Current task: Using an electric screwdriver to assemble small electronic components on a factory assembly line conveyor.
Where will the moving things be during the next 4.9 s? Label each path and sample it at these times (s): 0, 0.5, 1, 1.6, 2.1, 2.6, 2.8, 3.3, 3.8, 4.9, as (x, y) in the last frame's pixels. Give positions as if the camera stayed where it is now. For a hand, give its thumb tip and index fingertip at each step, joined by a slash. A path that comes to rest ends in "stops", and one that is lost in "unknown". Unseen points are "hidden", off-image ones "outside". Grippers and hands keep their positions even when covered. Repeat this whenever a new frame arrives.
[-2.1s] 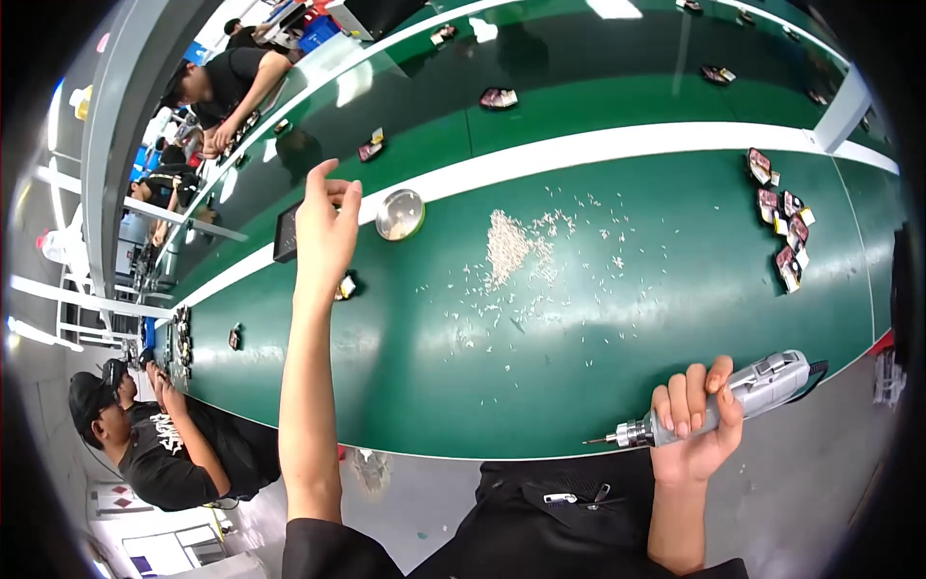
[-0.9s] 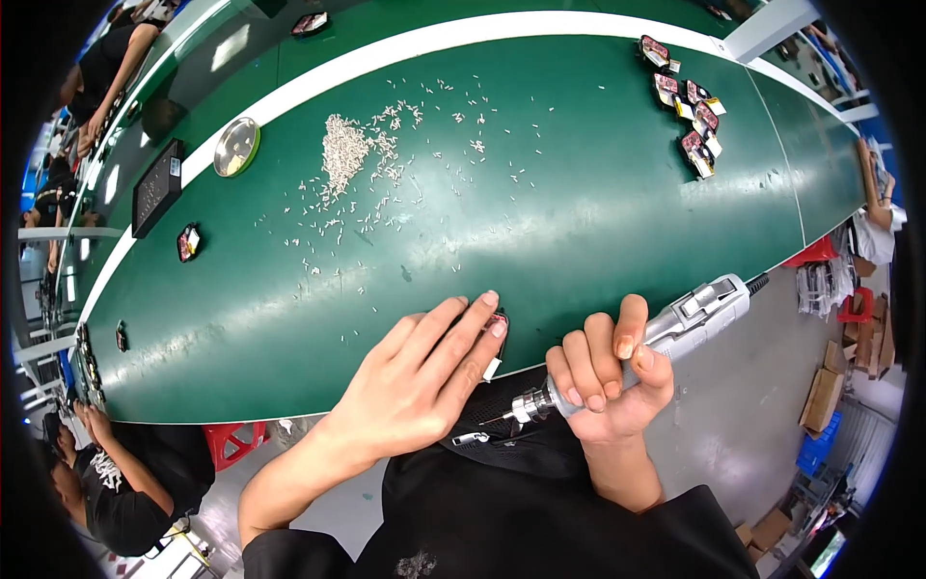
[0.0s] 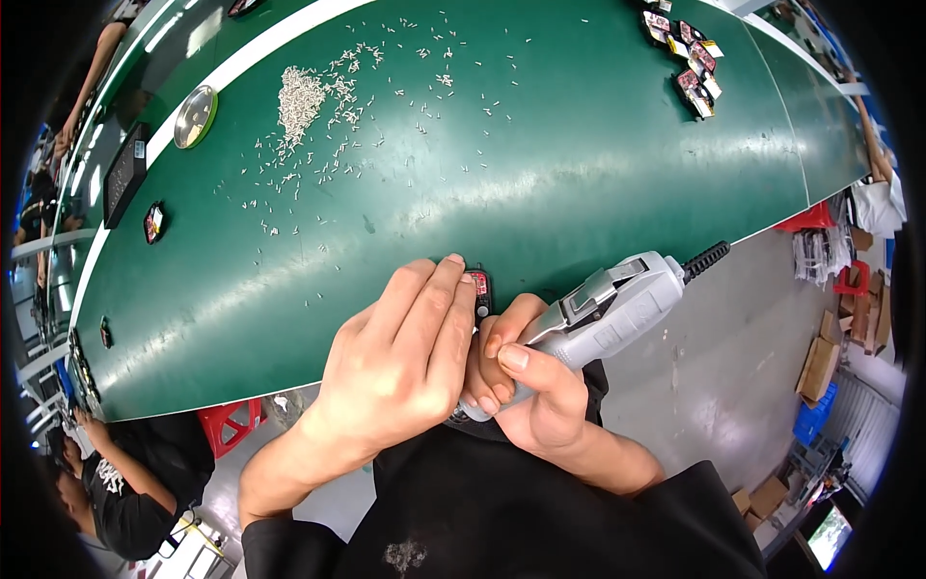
silver electric screwdriver: (576, 327) (675, 320) (654, 253) (655, 241) (738, 259) (672, 254) (667, 246) (670, 248) (718, 281) (678, 275)
small black electronic module: (479, 294) (487, 307) (493, 311) (493, 300) (245, 291) (119, 303) stops
left hand: (441, 323)/(454, 277) (450, 347)/(459, 297) (445, 365)/(459, 302) (451, 361)/(457, 305) (239, 330)/(216, 288) (217, 209)/(212, 190) (219, 205)/(218, 191) (230, 241)/(220, 234) (381, 341)/(369, 340) (391, 329)/(413, 301)
right hand: (509, 352)/(505, 350) (668, 340)/(631, 341) (729, 210)/(642, 228) (502, 303)/(536, 269) (764, 316)/(727, 300) (676, 262)/(659, 267) (674, 252)/(658, 260) (676, 247)/(658, 259) (780, 243)/(753, 258) (767, 237)/(739, 240)

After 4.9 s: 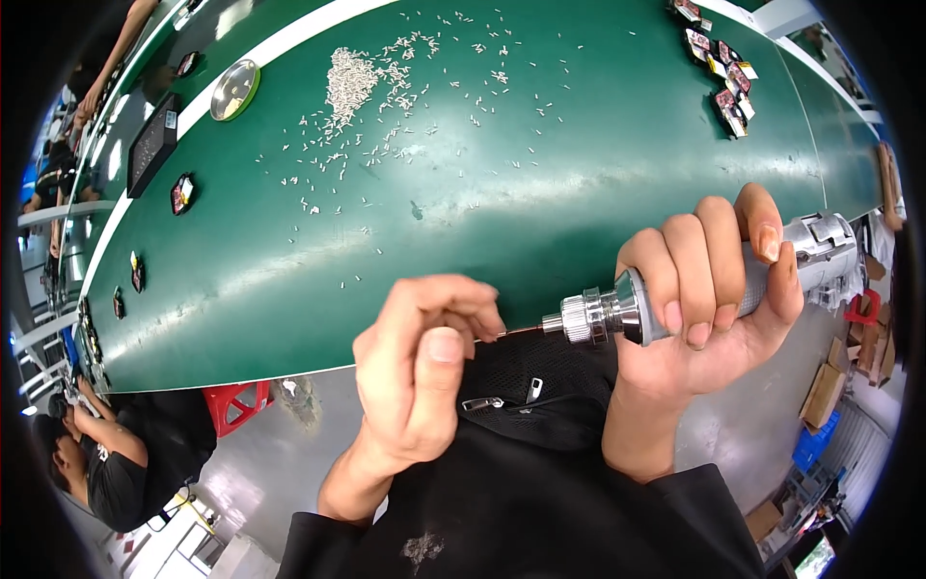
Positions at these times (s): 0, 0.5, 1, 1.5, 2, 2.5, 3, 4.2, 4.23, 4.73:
silver electric screwdriver: (716, 284) (679, 252) (685, 249) (679, 274) (644, 329) (633, 327) (737, 275) (727, 314) (718, 304) (734, 253)
small black electronic module: (187, 64) (187, 64) (177, 71) (521, 281) (524, 285) (541, 292) (539, 306) (555, 305) (547, 301) hidden
left hand: (446, 315)/(465, 290) (188, 88)/(163, 80) (186, 78)/(178, 69) (479, 309)/(515, 252) (483, 305)/(512, 260) (502, 324)/(517, 283) (489, 344)/(513, 293) (500, 349)/(524, 295) (500, 347)/(524, 296) (208, 271)/(181, 233)
right hand: (793, 256)/(770, 256) (684, 228)/(665, 238) (672, 235)/(657, 239) (691, 262)/(670, 268) (632, 334)/(616, 342) (588, 340)/(578, 340) (796, 242)/(762, 234) (599, 391)/(604, 342) (610, 390)/(610, 346) (759, 248)/(734, 259)

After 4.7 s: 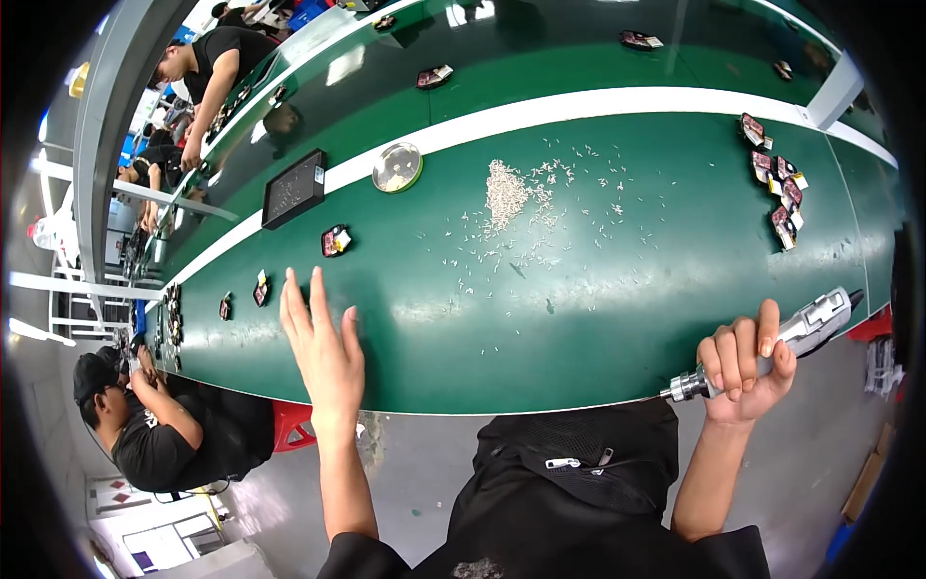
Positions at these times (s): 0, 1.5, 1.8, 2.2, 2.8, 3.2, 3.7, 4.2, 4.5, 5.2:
silver electric screwdriver: (767, 347) (751, 369) (741, 403) (736, 409) (739, 375) (723, 359) (727, 348) (732, 363) (714, 407) (682, 406)
small black electronic module: (434, 77) (434, 77) (434, 77) (434, 77) (434, 77) (434, 77) (362, 100) (651, 357) (643, 367) (639, 374)
left hand: (351, 311)/(334, 274) (530, 382)/(537, 370) (582, 426)/(591, 421) (580, 426)/(596, 428) (588, 415)/(583, 356) (384, 141)/(366, 126) (360, 117)/(348, 106) (566, 383)/(612, 337) (580, 383)/(611, 352) (592, 395)/(613, 366)
right hand: (785, 343)/(767, 353) (792, 341)/(778, 350) (809, 380)/(791, 380) (798, 401)/(781, 398) (783, 355)/(766, 359) (729, 343)/(719, 347) (715, 344)/(702, 349) (721, 361)/(712, 367) (714, 407)/(701, 416) (648, 405)/(642, 405)

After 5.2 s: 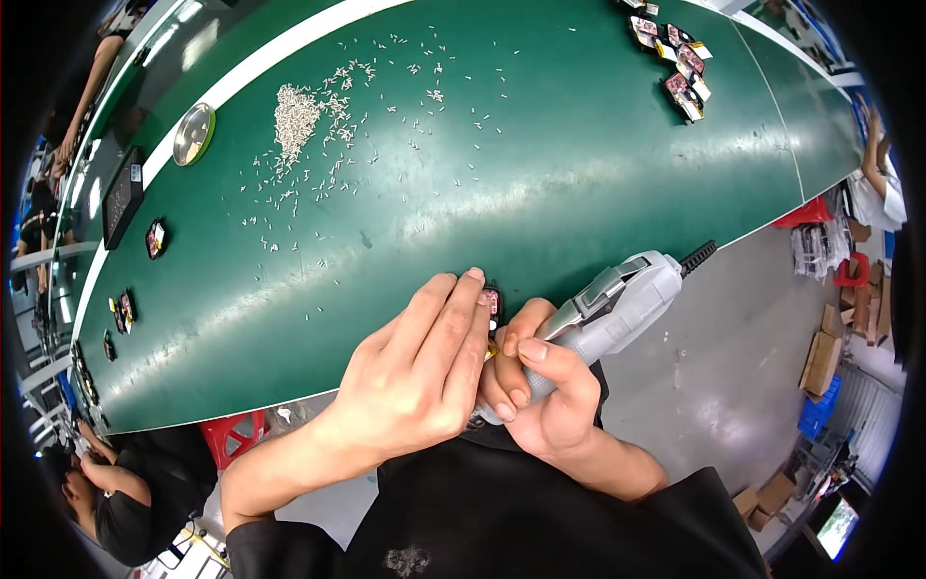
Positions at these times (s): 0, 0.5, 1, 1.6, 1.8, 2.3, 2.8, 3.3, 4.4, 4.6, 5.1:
silver electric screwdriver: (579, 333) (701, 303) (663, 261) (669, 262) (674, 297) (676, 245) (670, 246) (677, 245) (628, 345) (624, 343) (625, 338)
small black electronic module: (492, 308) (494, 312) (496, 311) (492, 310) (487, 311) (134, 302) stops
left hand: (455, 338)/(468, 298) (446, 352)/(467, 300) (449, 355)/(469, 299) (453, 348)/(464, 301) (450, 352)/(473, 301) (202, 286)/(161, 258) (222, 208)/(220, 199) (216, 234)/(215, 224) (394, 403)/(434, 408) (400, 405)/(440, 411) (411, 404)/(446, 414)
right hand: (529, 340)/(521, 341) (749, 280)/(710, 276) (694, 225)/(647, 234) (549, 292)/(571, 279) (623, 393)/(610, 352) (682, 262)/(662, 266) (678, 261)/(659, 268) (673, 258)/(655, 269) (771, 299)/(737, 305) (767, 302)/(732, 305) (760, 310)/(730, 292)

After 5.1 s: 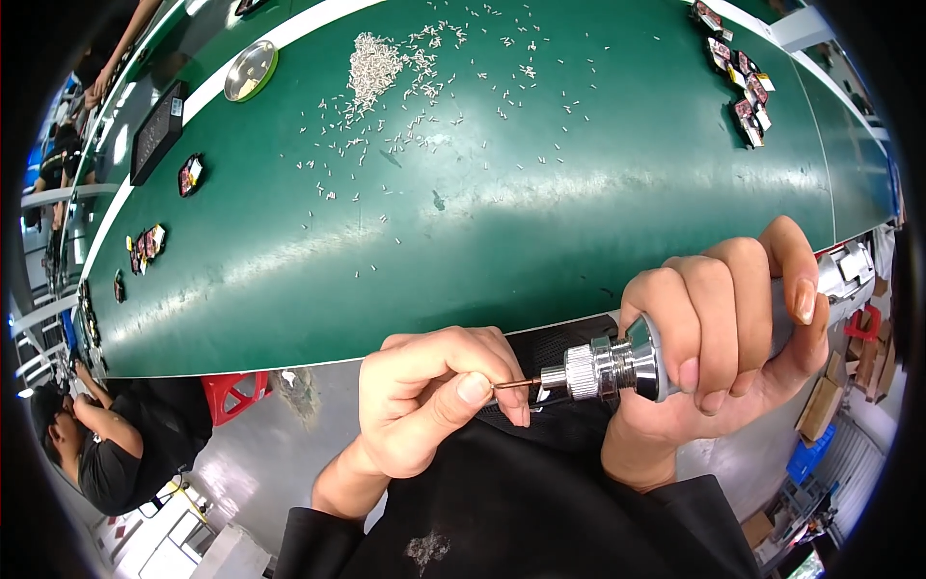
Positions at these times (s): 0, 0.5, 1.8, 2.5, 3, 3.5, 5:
silver electric screwdriver: (716, 330) (725, 316) (721, 251) (706, 317) (659, 329) (779, 311) (793, 291)
small black electronic module: (249, 4) (249, 4) (233, 23) (568, 274) (582, 289) (569, 300) (508, 302)
left hand: (482, 378)/(511, 394) (508, 349)/(500, 364) (236, 27)/(229, 16) (500, 302)/(545, 253) (525, 311)/(549, 277) (504, 335)/(542, 284) (461, 326)/(486, 277)
right hand: (826, 318)/(807, 300) (820, 315)/(791, 303) (712, 238)/(695, 243) (710, 311)/(698, 320) (607, 334)/(600, 331) (824, 305)/(787, 299) (808, 340)/(796, 311)

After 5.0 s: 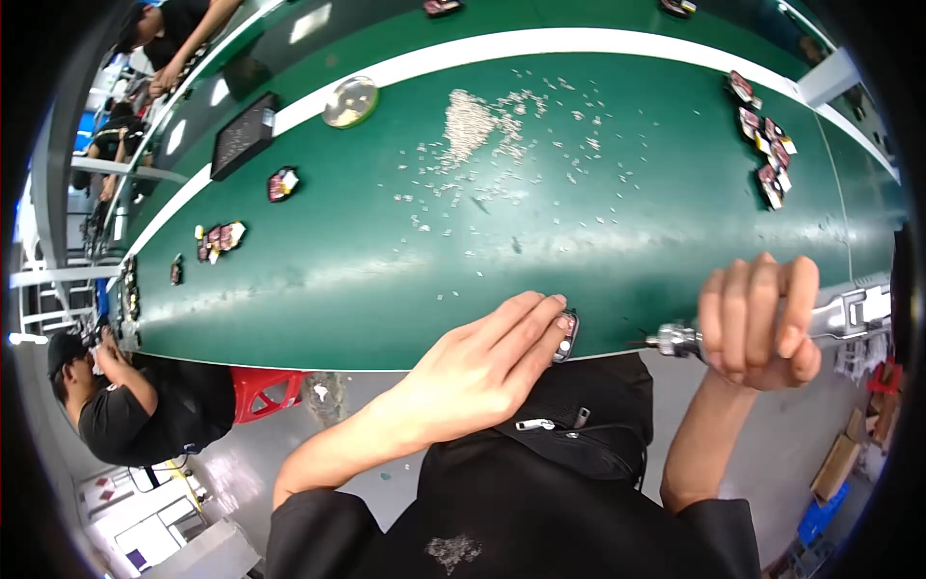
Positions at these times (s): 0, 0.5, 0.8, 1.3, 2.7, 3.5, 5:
silver electric screwdriver: (781, 324) (736, 286) (731, 281) (739, 291) (750, 346) (757, 330) (729, 304)
small black electronic module: (566, 334) (222, 280) stops
small black electronic module: (441, 6) (441, 6) (441, 6) (441, 6) (441, 6) (441, 6) (627, 266)
left hand: (523, 351)/(550, 312) (362, 250)/(341, 214) (379, 194)/(371, 183) (384, 210)/(380, 213) (580, 375)/(586, 383) (594, 359)/(589, 359) (545, 280)/(592, 231)
right hand: (793, 360)/(784, 340) (741, 282)/(727, 287) (739, 270)/(727, 275) (741, 277)/(730, 282) (810, 324)/(795, 322) (796, 314)/(780, 313) (728, 309)/(716, 315)

